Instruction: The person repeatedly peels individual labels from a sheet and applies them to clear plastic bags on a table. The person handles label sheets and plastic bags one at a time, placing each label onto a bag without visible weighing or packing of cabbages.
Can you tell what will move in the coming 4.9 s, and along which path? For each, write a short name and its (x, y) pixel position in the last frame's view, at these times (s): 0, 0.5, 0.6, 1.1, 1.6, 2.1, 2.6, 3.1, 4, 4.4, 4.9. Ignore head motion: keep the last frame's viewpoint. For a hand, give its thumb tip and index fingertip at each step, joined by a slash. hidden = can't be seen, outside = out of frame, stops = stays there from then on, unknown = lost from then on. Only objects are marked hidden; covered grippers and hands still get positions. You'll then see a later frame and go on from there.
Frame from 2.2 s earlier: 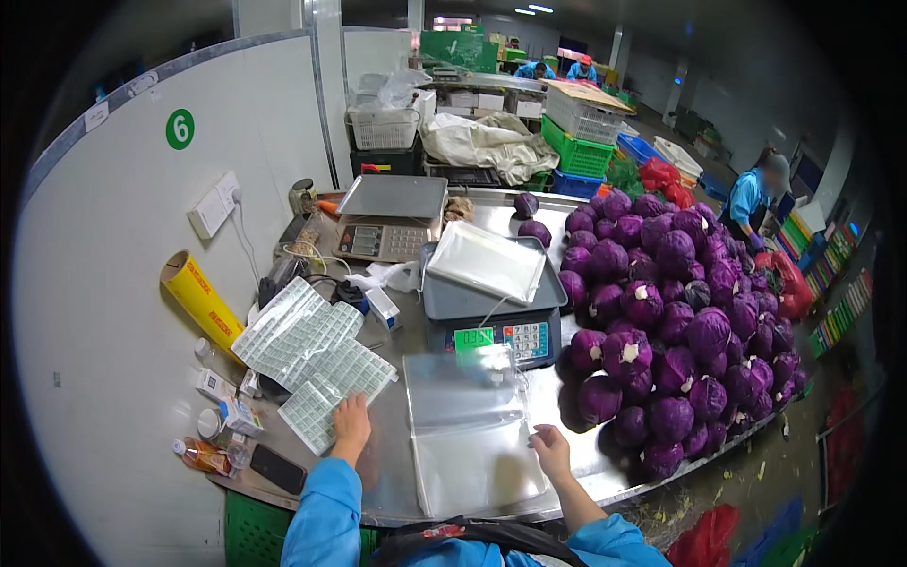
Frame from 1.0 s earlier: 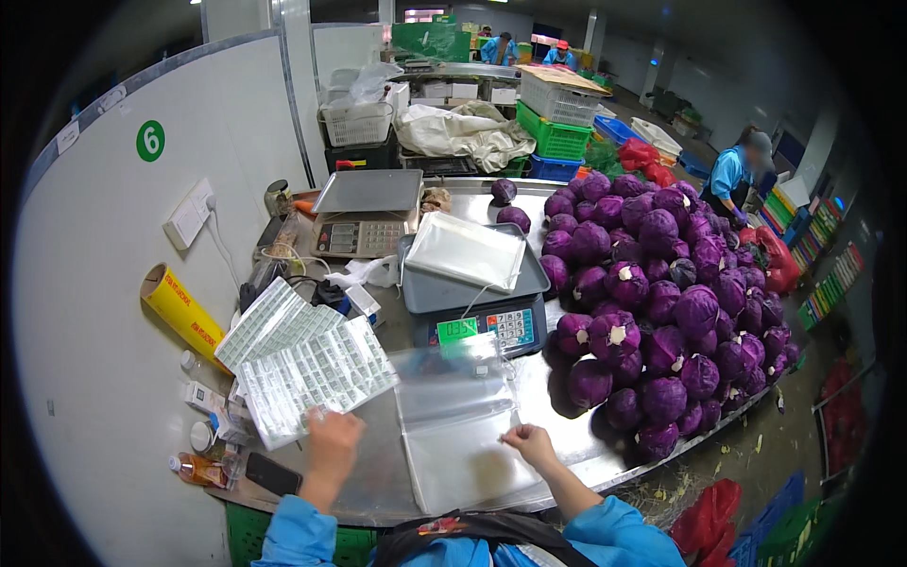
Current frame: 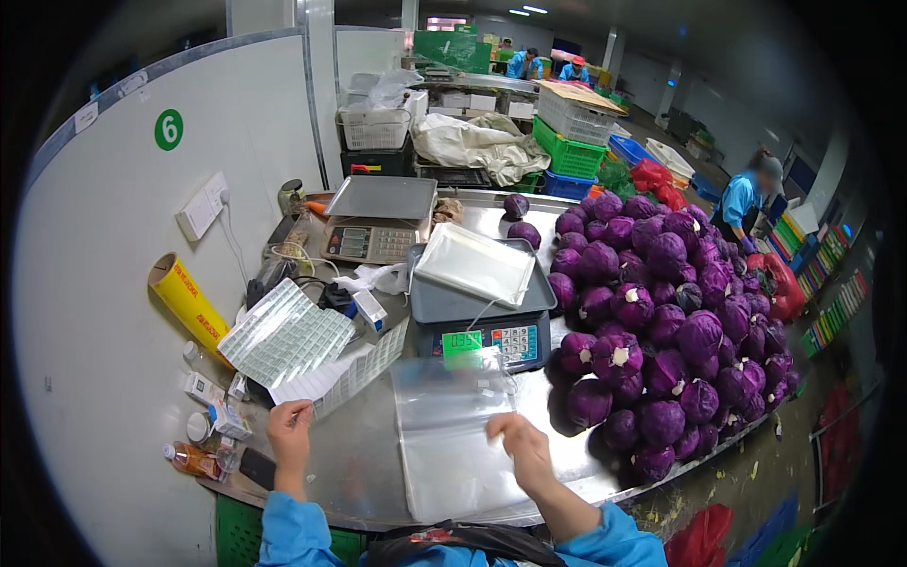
sheet of green labels: (342, 376) (403, 423) (415, 427) (437, 453) (440, 456) (434, 470) (451, 466) (458, 457) (453, 460) (445, 479) (464, 459)
left hand: (312, 410)/(304, 405) (264, 417)/(299, 370) (345, 458)/(311, 393) (364, 457)/(359, 442) (352, 437)/(344, 441) (379, 453)/(371, 456) (400, 462)/(403, 464) (422, 460)/(420, 459) (413, 457)/(410, 451) (403, 445)/(394, 456) (382, 439)/(375, 450)
right hand: (512, 427)/(504, 448) (495, 416)/(518, 376) (505, 415)/(516, 386) (519, 442)/(520, 418) (537, 437)/(540, 444) (494, 475)/(499, 428) (479, 457)/(481, 445) (472, 462)/(470, 450) (504, 454)/(509, 438) (510, 447)/(515, 437) (539, 420)/(569, 379)

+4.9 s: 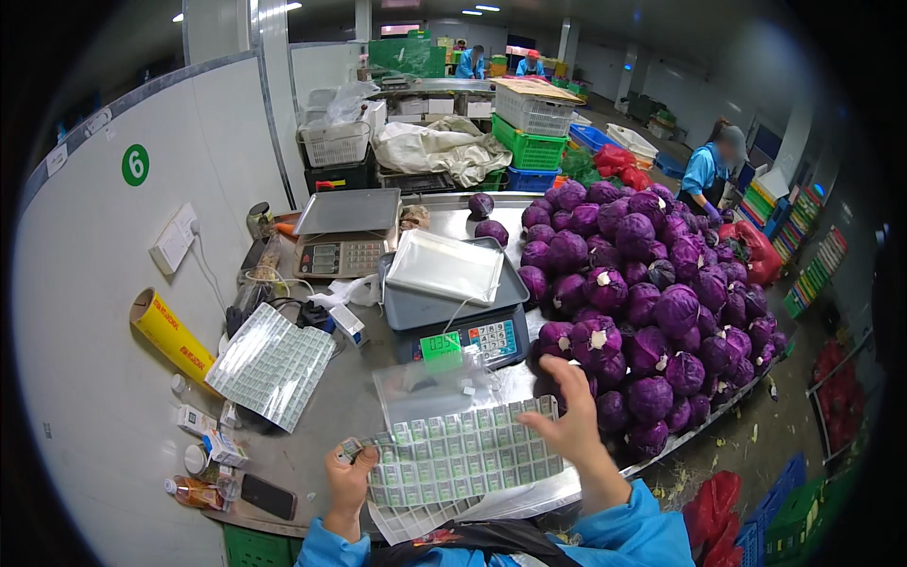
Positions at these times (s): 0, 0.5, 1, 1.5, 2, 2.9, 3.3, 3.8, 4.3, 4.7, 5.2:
sheet of green labels: (456, 458) (458, 456) (437, 475) (433, 481) (433, 487) (310, 422) stops
bunch of small green labels: hidden hidden hidden hidden hidden (501, 465) (505, 466) (537, 417) (503, 444) (513, 431) (516, 423)
left hand: (373, 447)/(368, 459) (365, 461)/(363, 464) (374, 468)/(366, 467) (359, 462)/(361, 458) (361, 452)/(363, 446) (432, 505)/(430, 497) (417, 476)/(416, 474) (428, 488)/(423, 487) (401, 456)/(401, 455) (386, 458)/(386, 458) (432, 493)/(429, 490)
right hand: (523, 410)/(547, 367) (537, 417)/(536, 428) (512, 468)/(503, 430) (493, 461)/(497, 425) (492, 471)/(496, 460) (493, 462)/(510, 460) (495, 459)/(507, 454) (537, 397)/(542, 402) (499, 457)/(502, 438) (504, 439)/(512, 423) (511, 423)/(525, 420)

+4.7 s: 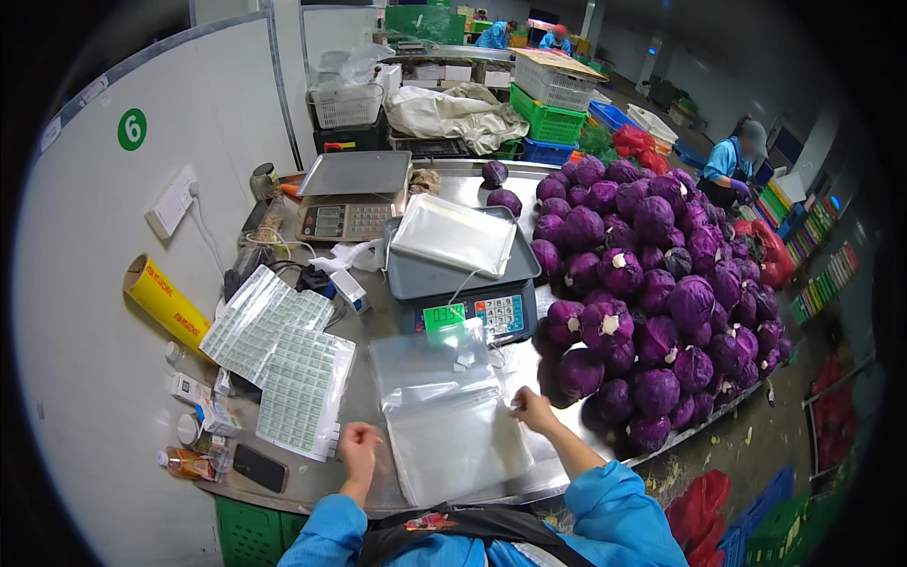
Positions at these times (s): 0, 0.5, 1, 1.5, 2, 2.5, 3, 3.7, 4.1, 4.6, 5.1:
sheet of green labels: (305, 393) (305, 393) (305, 393) (305, 393) (304, 391) (366, 402) (432, 464) (414, 447) (405, 452) (328, 409) (328, 409)
clear plastic bag: hidden (459, 446) (457, 449) (462, 443) (433, 370) hidden hidden hidden hidden hidden hidden
clear plastic bag: hidden hidden hidden hidden hidden hidden hidden hidden hidden (452, 452) (442, 412)
bunch of small green labels: hidden hidden hidden hidden hidden hidden hidden (456, 397) (457, 407) (502, 447) (501, 433)
left hand: (381, 432)/(381, 432) (426, 470)/(423, 467) (429, 471)/(424, 469) (410, 445)/(413, 450) (314, 455)/(324, 434) (309, 425)/(315, 419) (380, 432)/(373, 433) (358, 425)/(359, 416) (337, 407)/(333, 406) (390, 478)/(390, 465) (395, 438)/(393, 434)
right hand: (504, 419)/(513, 403) (512, 403)/(526, 400) (491, 444)/(508, 425) (524, 399)/(528, 403) (521, 411)/(524, 412) (426, 438)/(427, 396) (414, 429)/(419, 414) (454, 428)/(464, 387) (454, 436)/(471, 396) (494, 434)/(502, 444) (496, 433)/(502, 427)

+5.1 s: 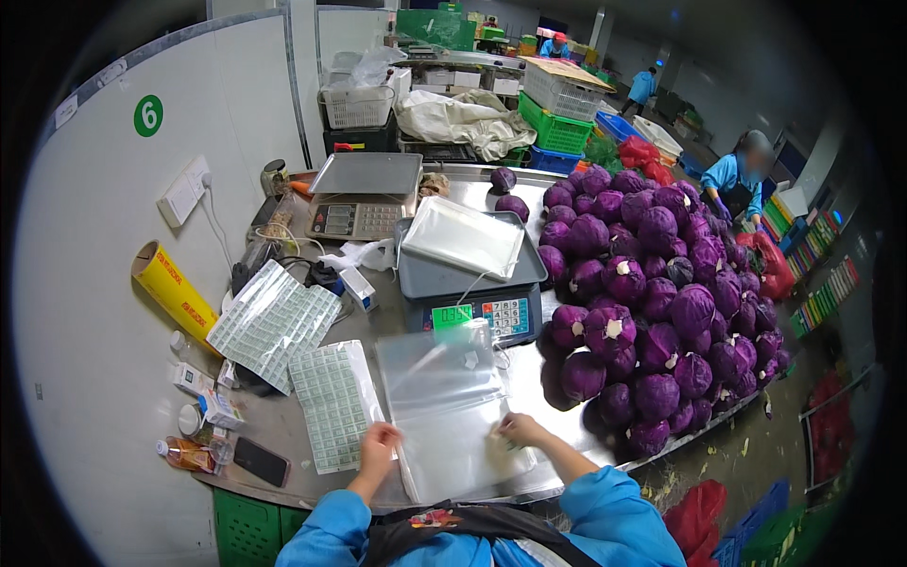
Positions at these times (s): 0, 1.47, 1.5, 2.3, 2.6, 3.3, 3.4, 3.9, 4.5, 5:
clear plastic bag: hidden (460, 446) (459, 446) (451, 418) hidden hidden hidden hidden hidden hidden
bunch of small green labels: (503, 434) (498, 415) (492, 421) (510, 405) (512, 410) (516, 424) (507, 426) (524, 404) (543, 405) (493, 429)
left hand: (399, 436)/(397, 431) (430, 475)/(423, 473) (431, 477)/(424, 474) (397, 437)/(397, 438) (429, 473)/(424, 469) (388, 417)/(389, 420) (432, 443)/(429, 440) (408, 447)/(406, 448) (416, 426)/(405, 401) (427, 471)/(423, 464)
right hand: (498, 434)/(504, 428) (493, 434)/(499, 413) (488, 440)/(492, 418) (505, 409)/(518, 396) (486, 434)/(495, 414) (520, 420)/(526, 400) (506, 428)/(510, 409) (519, 400)/(527, 385) (545, 404)/(558, 385) (496, 429)/(500, 414)

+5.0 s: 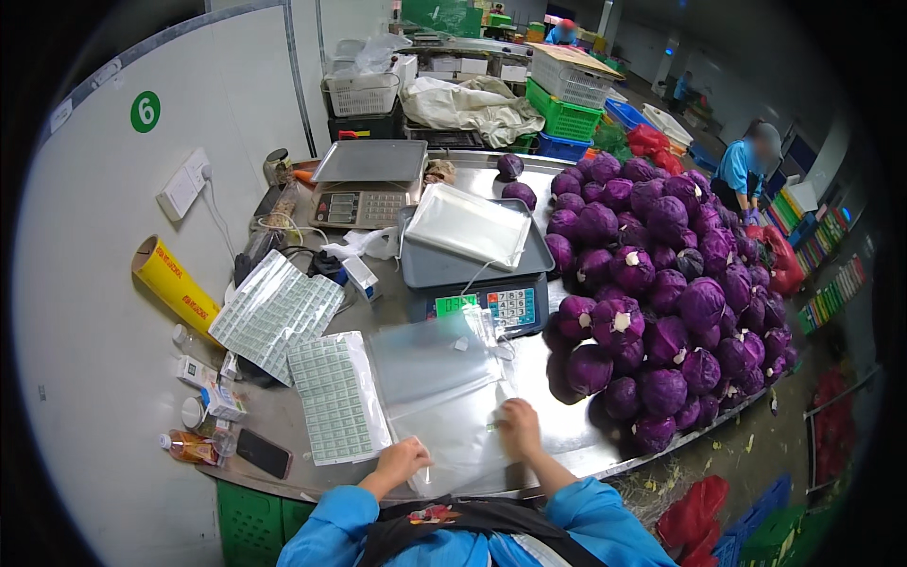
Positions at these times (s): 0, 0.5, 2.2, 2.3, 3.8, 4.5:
sheet of green labels: (337, 397) (335, 396) (295, 378) (295, 378) (427, 383) (435, 415)
left hand: (430, 463)/(426, 456) (386, 410)/(363, 391) (381, 413)/(379, 411) (349, 397)/(343, 389) (304, 414)/(296, 366) (334, 399)/(330, 402)
right hand: (501, 421)/(505, 406) (509, 420)/(520, 402) (524, 405)/(537, 398) (521, 410)/(537, 399) (530, 398)/(553, 345) (527, 407)/(530, 397)

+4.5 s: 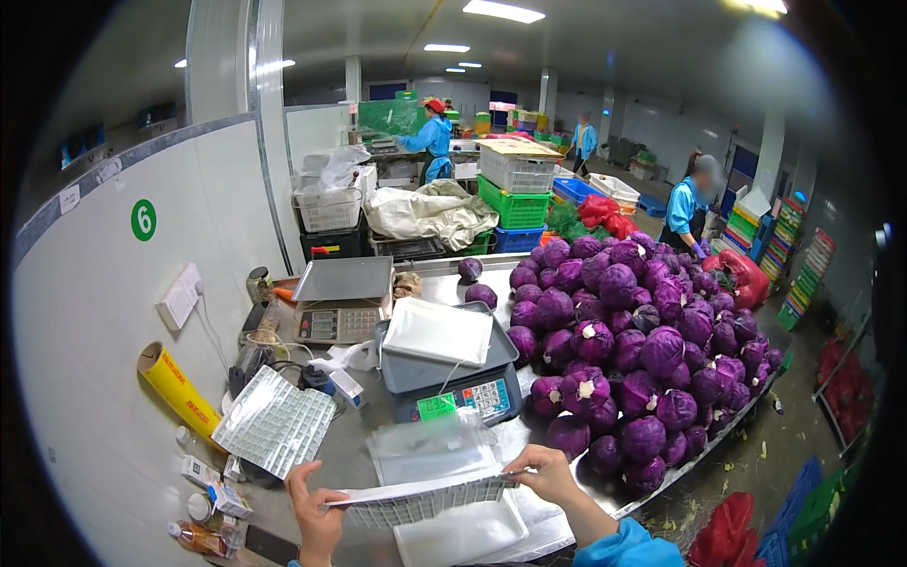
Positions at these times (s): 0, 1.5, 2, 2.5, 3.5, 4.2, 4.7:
sheet of green labels: (429, 499) (446, 500) (441, 502) (453, 511) (328, 440) (288, 485) (288, 485)
bunch of small green labels: hidden hidden hidden hidden (508, 475) (504, 505) (491, 514)
left hand: (337, 489)/(334, 491) (403, 487)/(398, 492) (404, 482)/(404, 481) (423, 481)/(412, 483) (311, 502)/(311, 499) (427, 549)/(423, 541) (435, 550)/(430, 550)
right hand: (507, 477)/(508, 468) (460, 491)/(460, 480) (462, 493)/(455, 465) (446, 482)/(445, 444) (509, 458)/(509, 462) (501, 489)/(502, 492) (483, 511)/(497, 508)

